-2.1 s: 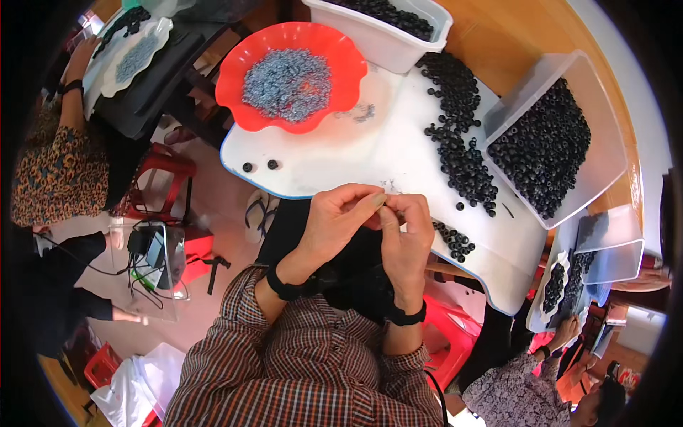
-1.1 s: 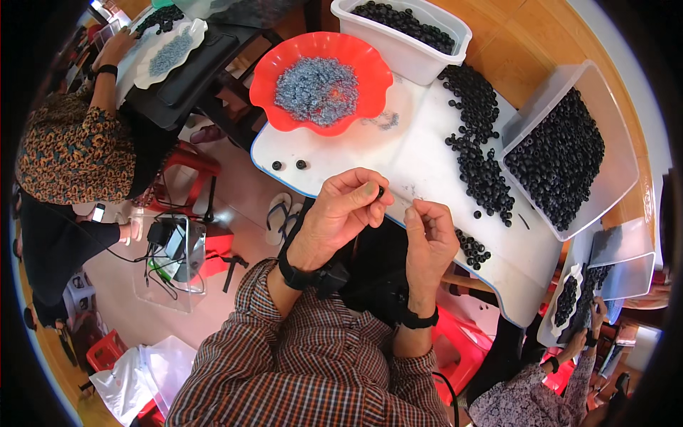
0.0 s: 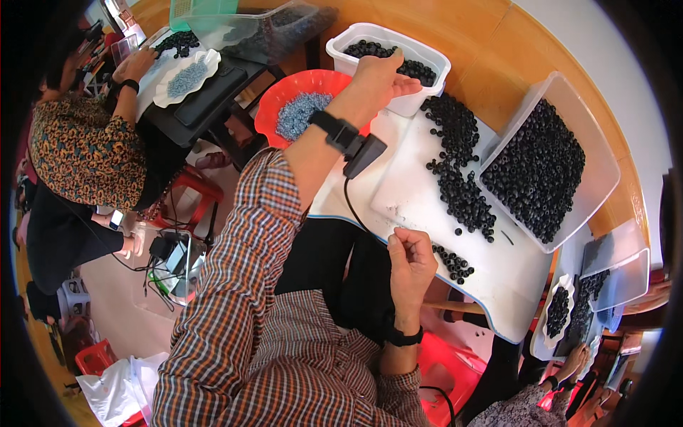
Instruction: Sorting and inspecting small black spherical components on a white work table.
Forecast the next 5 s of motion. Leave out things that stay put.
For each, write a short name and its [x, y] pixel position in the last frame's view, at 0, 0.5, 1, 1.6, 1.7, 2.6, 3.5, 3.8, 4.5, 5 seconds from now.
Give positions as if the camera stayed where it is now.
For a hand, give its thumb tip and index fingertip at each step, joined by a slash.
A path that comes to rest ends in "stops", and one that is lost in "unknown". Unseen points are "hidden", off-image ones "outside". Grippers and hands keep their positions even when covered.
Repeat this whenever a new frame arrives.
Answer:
left hand: [403, 55]/[408, 63] [376, 175]/[380, 170] [370, 169]/[387, 147] [373, 176]/[393, 156] [374, 181]/[393, 163] [361, 198]/[369, 189] [370, 211]/[374, 201] [375, 215]/[383, 207] [382, 214]/[384, 207] [375, 199]/[377, 203]
right hand: [393, 240]/[397, 237] [391, 240]/[395, 236] [384, 240]/[387, 236] [385, 239]/[387, 235] [385, 239]/[387, 235] [376, 229]/[377, 224] [384, 217]/[383, 218] [396, 216]/[386, 223] [395, 214]/[387, 220] [391, 214]/[392, 213]

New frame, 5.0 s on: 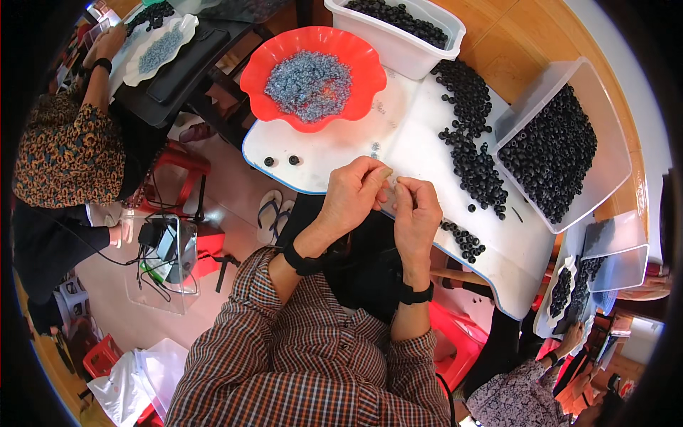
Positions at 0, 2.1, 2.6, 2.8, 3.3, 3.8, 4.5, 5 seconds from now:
tangle of tiny metal springs: [393, 179] [400, 186] [408, 185] [409, 185] [403, 189] [406, 187] [400, 185] [393, 173]
left hand: [385, 171]/[386, 175] [396, 173]/[391, 192] [390, 173]/[389, 184] [388, 180]/[390, 181] [392, 192]/[390, 186] [375, 165]/[373, 155] [374, 160]/[367, 149] [384, 169]/[388, 169]
right hand: [401, 187]/[402, 186] [402, 193]/[404, 194] [416, 192]/[418, 188] [417, 193]/[420, 189] [412, 195]/[414, 192] [411, 196]/[414, 192] [404, 193]/[406, 188] [405, 175]/[394, 178]

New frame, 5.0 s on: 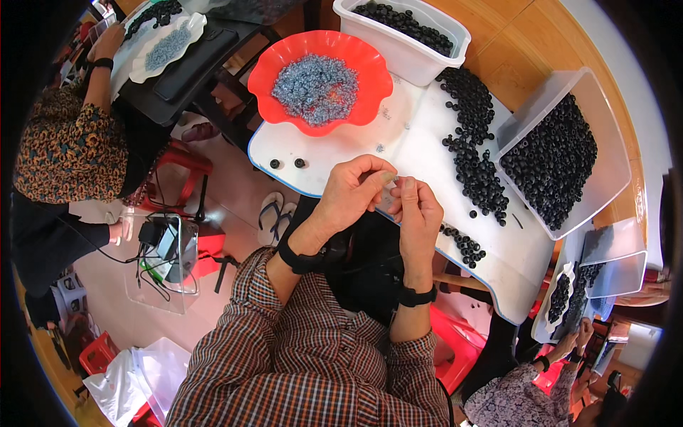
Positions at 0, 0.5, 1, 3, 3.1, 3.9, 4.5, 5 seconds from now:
tangle of tiny metal springs: [397, 178] [400, 184] [405, 182] [415, 182] [414, 183] [417, 178] [426, 174] hidden
left hand: [388, 174]/[392, 174] [396, 178]/[398, 178] [398, 175]/[395, 182] [410, 178]/[414, 180] [409, 178]/[413, 179] [393, 160]/[393, 169] [383, 148]/[378, 140] [382, 154]/[379, 146]
right hand: [409, 181]/[397, 183] [408, 184]/[400, 188] [410, 187]/[410, 184] [419, 185]/[418, 185] [419, 185]/[417, 186] [420, 186]/[424, 181] [431, 181]/[432, 174] [438, 185]/[441, 178]

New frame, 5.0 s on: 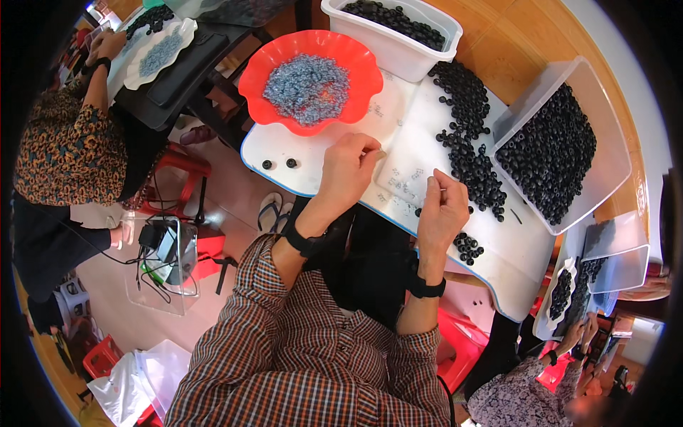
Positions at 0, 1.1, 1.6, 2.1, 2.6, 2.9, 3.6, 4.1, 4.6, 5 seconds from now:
left hand: [376, 152]/[373, 144] [399, 179]/[402, 174] [398, 164]/[399, 172] [397, 159]/[396, 174] [396, 157]/[398, 151] [401, 172]/[409, 165] [399, 175]/[403, 176] [400, 170]/[403, 174] [400, 171]/[406, 173] [399, 165]/[401, 170]
right hand: [433, 182]/[437, 174] [414, 175]/[404, 180] [408, 177]/[407, 179] [415, 174]/[419, 173] [417, 177]/[420, 177] [410, 183]/[412, 184] [407, 183]/[402, 184] [408, 181]/[407, 183] stops

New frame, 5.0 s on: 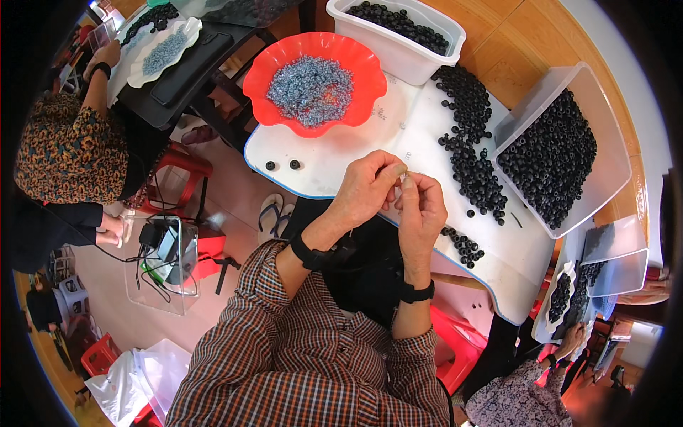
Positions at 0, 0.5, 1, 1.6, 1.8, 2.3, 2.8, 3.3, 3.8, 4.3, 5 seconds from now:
small black round component: [471, 213] [471, 213] [471, 213] [471, 213] [471, 213] [471, 213] [471, 213] [471, 213] [467, 216] [463, 218] [440, 219]
tangle of tiny metal springs: [404, 174] [408, 175] [413, 176] [419, 179] [420, 180] [415, 201] hidden hidden hidden hidden hidden
left hand: [400, 168]/[403, 173] [403, 168]/[404, 173] [394, 160]/[394, 171] [399, 162]/[401, 156] [399, 164]/[402, 156] [404, 191]/[407, 190] [415, 212]/[416, 219] [460, 219]/[463, 213] [468, 223]/[467, 210] [460, 213]/[467, 208] [429, 218]/[442, 206]
right hand: [409, 182]/[408, 182] [409, 181]/[405, 184] [412, 185]/[416, 184] [419, 187]/[423, 184] [421, 188]/[425, 186] [419, 209]/[422, 206] [417, 226]/[423, 222] [467, 244]/[469, 241] [472, 247]/[474, 244] [473, 245]/[473, 242] [451, 235]/[454, 229]

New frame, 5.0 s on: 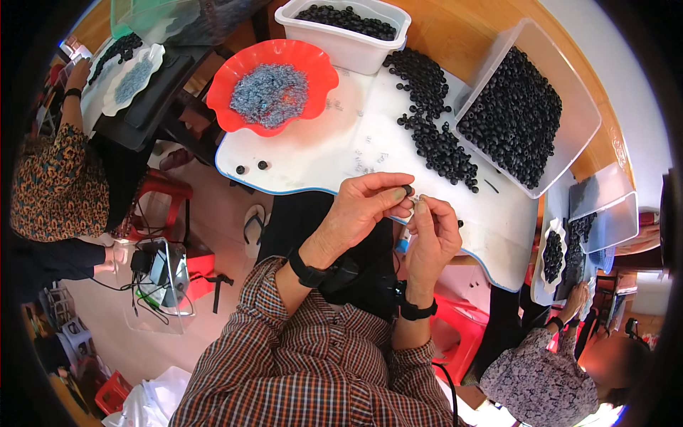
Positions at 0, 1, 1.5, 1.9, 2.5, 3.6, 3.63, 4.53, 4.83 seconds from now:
small black round component: [408, 191] [394, 199] [392, 200] stops
left hand: [396, 191]/[408, 179] [383, 195]/[398, 187] [381, 198]/[394, 190] [380, 199]/[392, 192] stops
right hand: [422, 204]/[424, 199] [406, 210]/[407, 203] [398, 209]/[401, 203] [394, 210]/[398, 204] [399, 204]/[397, 203] [433, 175]/[436, 169] [432, 174]/[436, 168] [430, 166]/[432, 166] [426, 172]/[427, 172]

